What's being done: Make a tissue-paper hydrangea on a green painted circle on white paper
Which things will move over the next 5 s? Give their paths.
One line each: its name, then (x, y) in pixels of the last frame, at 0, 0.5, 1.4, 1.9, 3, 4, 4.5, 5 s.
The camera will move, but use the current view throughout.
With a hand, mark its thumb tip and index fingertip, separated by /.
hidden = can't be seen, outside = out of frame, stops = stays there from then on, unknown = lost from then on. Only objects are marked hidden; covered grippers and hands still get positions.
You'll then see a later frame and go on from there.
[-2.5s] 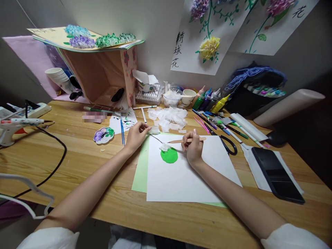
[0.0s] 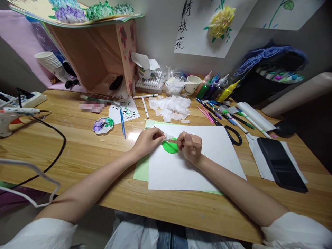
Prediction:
wooden pencil: (184, 142) (183, 141) (183, 142) (182, 142) (187, 141) (184, 139) (184, 141) (188, 131)
left hand: (165, 137)/(164, 138) (166, 137)/(164, 138) (166, 137)/(164, 139) (166, 137)/(164, 139) (164, 136)/(164, 135) (162, 141)/(164, 136) (163, 139)/(163, 135) (145, 121)/(144, 119)
right hand: (185, 133)/(180, 149) (184, 132)/(179, 148) (185, 134)/(180, 149) (185, 133)/(180, 149) (192, 131)/(183, 146) (185, 129)/(180, 144) (185, 131)/(181, 147) (198, 118)/(188, 133)

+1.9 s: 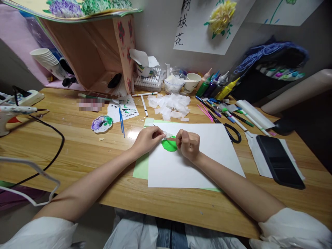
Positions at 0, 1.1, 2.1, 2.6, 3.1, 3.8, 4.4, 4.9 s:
wooden pencil: (182, 140) (186, 139) (183, 137) (183, 139) (187, 129) (180, 145) (178, 146) (187, 143)
white tissue paper piece: hidden hidden hidden hidden (148, 122) (150, 123) (154, 121) (163, 141)
left hand: (165, 135)/(164, 137) (163, 135)/(164, 133) (161, 139)/(163, 135) (162, 137)/(163, 133) (144, 120)/(143, 118) (150, 126)/(149, 126) (152, 120)/(151, 123) (161, 137)/(160, 139)
right hand: (185, 131)/(179, 147) (191, 129)/(182, 144) (184, 127)/(179, 143) (185, 129)/(180, 145) (197, 116)/(187, 131) (183, 137)/(177, 149) (179, 143)/(175, 151) (189, 137)/(181, 149)

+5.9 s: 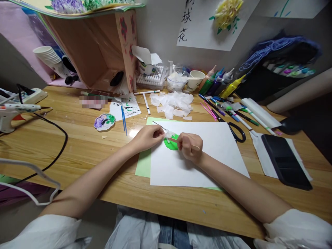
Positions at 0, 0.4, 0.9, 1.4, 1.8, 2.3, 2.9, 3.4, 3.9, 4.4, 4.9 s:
wooden pencil: (184, 143) (181, 143) (185, 144) (184, 143) (182, 141) (182, 144) (187, 140) (182, 142) (184, 143) (183, 141) (196, 123)
left hand: (165, 136)/(164, 138) (164, 136)/(164, 137) (164, 136)/(165, 137) (164, 136)/(165, 137) (165, 136)/(165, 137) (165, 135)/(165, 136) (165, 135)/(164, 135) (164, 136)/(164, 136) (164, 136)/(165, 135) (164, 135)/(165, 136) (150, 122)/(152, 123)
right hand: (184, 136)/(181, 148) (181, 138)/(179, 148) (185, 138)/(181, 150) (185, 136)/(181, 149) (181, 134)/(179, 147) (182, 138)/(179, 149) (190, 133)/(179, 142) (180, 139)/(178, 147) (184, 139)/(180, 149) (183, 136)/(180, 148) (208, 112)/(199, 125)

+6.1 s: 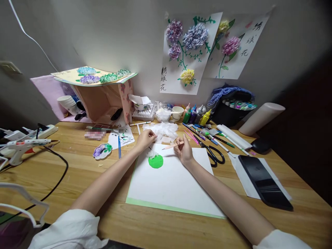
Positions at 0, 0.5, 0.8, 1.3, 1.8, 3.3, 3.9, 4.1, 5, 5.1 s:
wooden pencil: (174, 146) (173, 146) (171, 154) (161, 164) (161, 159) (161, 160) (161, 159) (160, 159) (179, 146) (180, 146)
white tissue paper piece: (157, 140) (151, 157) stops
left hand: (156, 136)/(154, 137) (149, 157)/(147, 157) (148, 157)/(147, 159) (148, 157)/(147, 158) (149, 156)/(149, 156) (149, 156)/(149, 157) (149, 156)/(149, 157) (149, 156)/(149, 157) (148, 140)/(148, 141) (153, 140)/(153, 140)
right hand: (185, 133)/(179, 145) (184, 134)/(176, 144) (175, 146)/(170, 153) (160, 163)/(158, 167) (161, 157)/(161, 165) (161, 156)/(160, 164) (162, 155)/(161, 163) (161, 155)/(160, 163) (183, 139)/(177, 144) (184, 139)/(177, 144)

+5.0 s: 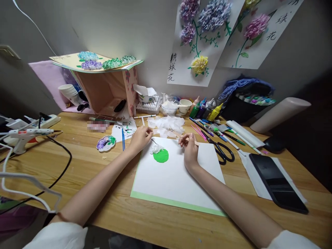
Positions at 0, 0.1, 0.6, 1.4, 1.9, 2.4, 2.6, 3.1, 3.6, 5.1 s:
wooden pencil: (187, 140) (188, 140) (187, 140) (185, 141) (183, 139) (185, 139) (184, 139) (185, 139) (184, 141) (165, 160)
white tissue paper piece: hidden hidden hidden hidden (158, 131) (159, 130) (160, 130) (160, 129) (169, 136) (156, 151)
left hand: (153, 133)/(153, 134) (158, 133)/(158, 133) (161, 132)/(159, 133) (156, 131)/(157, 127) (155, 129)/(157, 128) (158, 126)/(156, 128) (160, 130)/(159, 127) (160, 131)/(160, 119) (169, 138)/(172, 126) (153, 153)/(154, 148)
right hand: (193, 133)/(184, 139) (193, 133)/(185, 139) (191, 134)/(183, 139) (187, 135)/(181, 139) (184, 135)/(177, 139) (185, 135)/(177, 138) (184, 134)/(178, 137) (182, 135)/(178, 137) (176, 138)/(179, 136) (162, 161)/(160, 162)

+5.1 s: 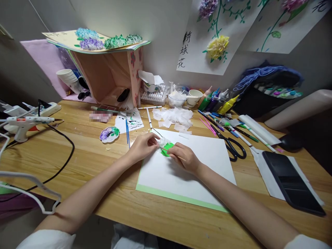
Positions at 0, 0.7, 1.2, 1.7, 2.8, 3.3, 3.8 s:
wooden pencil: (174, 154) (174, 148) (173, 148) (175, 148) (195, 135) (195, 138) (180, 144)
white tissue paper piece: (181, 128) (181, 128) (181, 128) (181, 128) (181, 128) (181, 130) (167, 149)
left hand: (159, 146)/(160, 141) (159, 145)/(159, 139) (159, 144)/(159, 139) (158, 144)/(159, 139) (156, 135)/(156, 137) (156, 135)/(157, 137) (165, 150)/(162, 152)
right hand: (171, 155)/(167, 156) (174, 145)/(170, 150) (173, 146)/(169, 150) (175, 145)/(172, 150) (188, 131)/(185, 131) (183, 137)/(186, 137) (172, 146)/(174, 146)

